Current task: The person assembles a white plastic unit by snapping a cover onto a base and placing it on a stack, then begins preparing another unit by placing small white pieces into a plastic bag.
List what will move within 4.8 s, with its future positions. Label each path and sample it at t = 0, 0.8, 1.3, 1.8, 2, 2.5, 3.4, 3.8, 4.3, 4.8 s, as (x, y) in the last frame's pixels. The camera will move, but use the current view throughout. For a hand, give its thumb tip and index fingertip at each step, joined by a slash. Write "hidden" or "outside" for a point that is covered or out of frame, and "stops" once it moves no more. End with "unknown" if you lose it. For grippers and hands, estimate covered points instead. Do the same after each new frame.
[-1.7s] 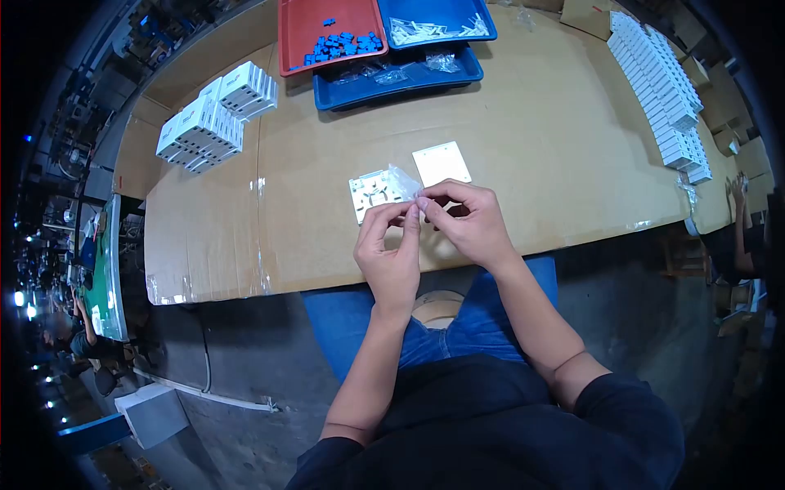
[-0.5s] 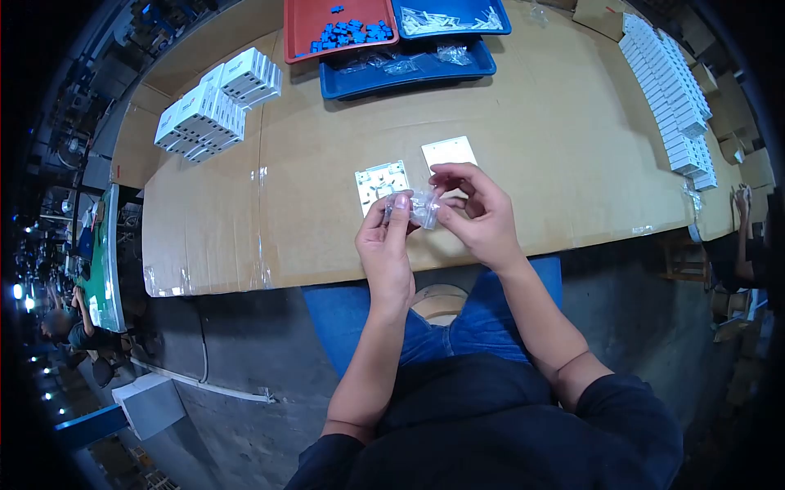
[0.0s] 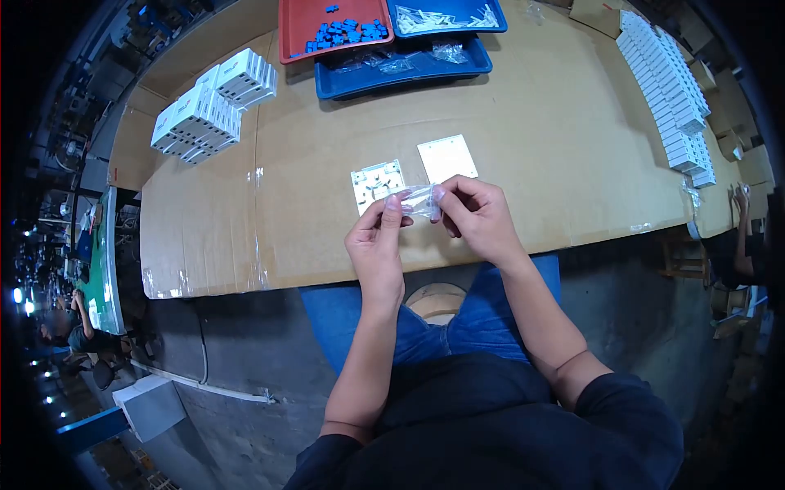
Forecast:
small clear plastic bag: (417, 202) (408, 230) (425, 245) (423, 247) (422, 245) (423, 232) (421, 219) (423, 217) (425, 210) (431, 213)
small metal screw: hidden hidden hidden hidden hidden hidden hidden hidden (459, 41) (443, 190)
left hand: (394, 201)/(401, 192) (429, 237)/(419, 211) (426, 225)/(446, 233) (417, 219)/(439, 227) (416, 216)/(439, 221) (414, 205)/(437, 211) (407, 194)/(444, 204) (409, 196)/(446, 202) (402, 190)/(441, 188) (413, 191)/(446, 193)
right hand: (435, 196)/(430, 200) (437, 215)/(432, 216) (438, 220)/(421, 231) (433, 221)/(420, 239) (420, 218)/(412, 238) (419, 201)/(411, 224) (459, 19)/(466, 13) (447, 16)/(461, 10) (465, 44)/(463, 45) (452, 185)/(449, 180)

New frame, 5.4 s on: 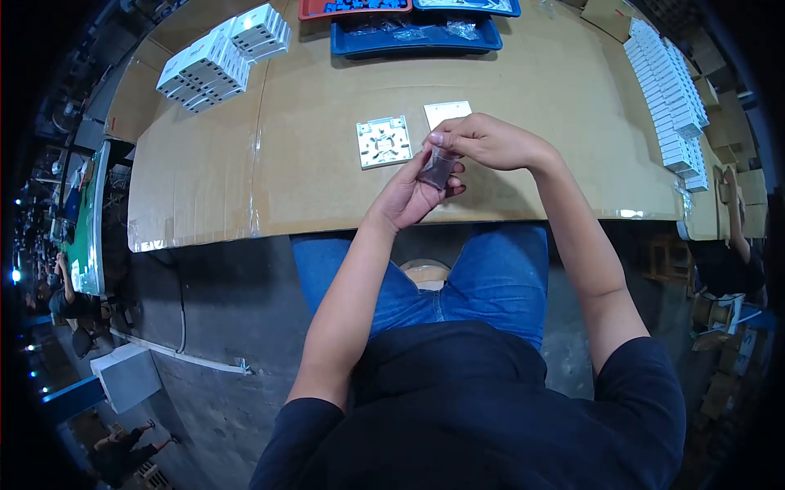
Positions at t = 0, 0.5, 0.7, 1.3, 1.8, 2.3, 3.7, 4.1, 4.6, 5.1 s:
right hand: (435, 143)/(434, 154) (421, 149)/(424, 167) (431, 136)/(425, 157) outside outside outside (451, 146)/(441, 148) (440, 143)/(434, 155) (439, 143)/(433, 157) (456, 44)/(451, 50)

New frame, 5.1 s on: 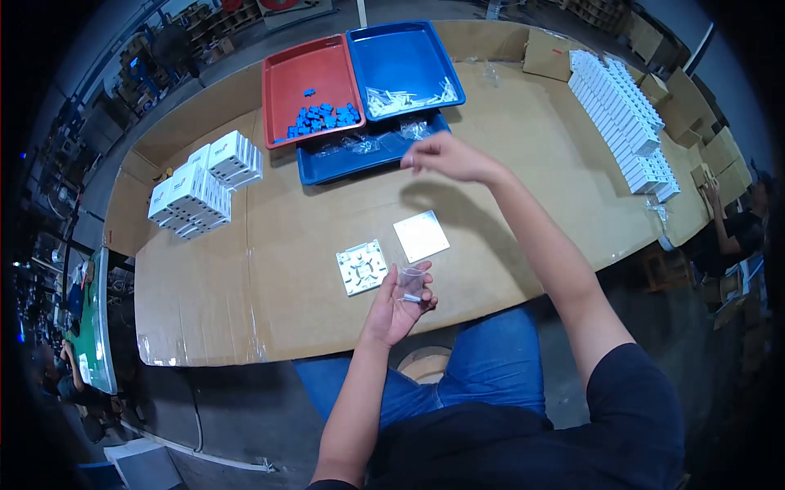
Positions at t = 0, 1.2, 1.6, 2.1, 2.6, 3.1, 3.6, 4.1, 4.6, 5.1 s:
small metal screw: hidden hidden (388, 44) (411, 214) (409, 269) hidden hidden hidden hidden hidden
right hand: (408, 164)/(405, 169) (387, 89)/(387, 87) (394, 52)/(383, 39) (418, 214)/(413, 207) (423, 269)/(416, 264) (406, 274)/(403, 277) (407, 286)/(412, 290) (447, 96)/(442, 93) (436, 97)/(430, 96) (432, 96)/(429, 95)

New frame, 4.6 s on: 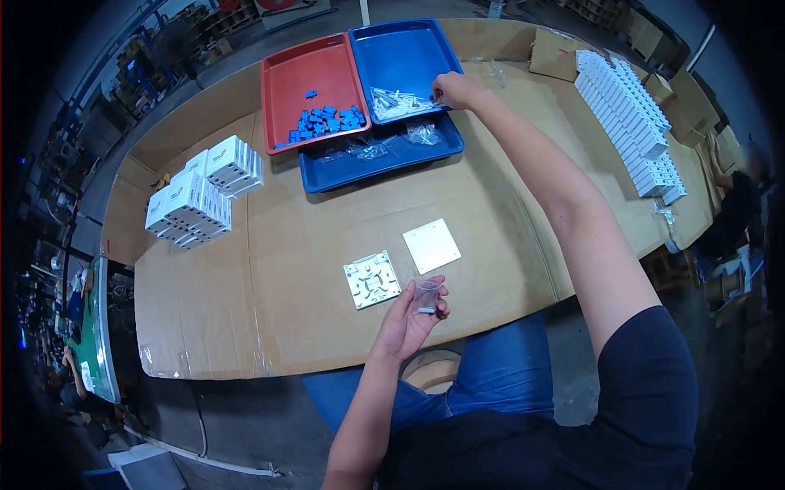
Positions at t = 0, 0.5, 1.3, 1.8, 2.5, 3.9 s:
white plastic wall anchor: hidden (429, 98) (427, 106) (443, 262) (423, 295) (425, 305)
right hand: (444, 99)/(438, 97) (440, 98)/(436, 97) (438, 98)/(410, 99) (450, 262)/(447, 259) (433, 293)/(428, 288) (425, 298)/(422, 293)

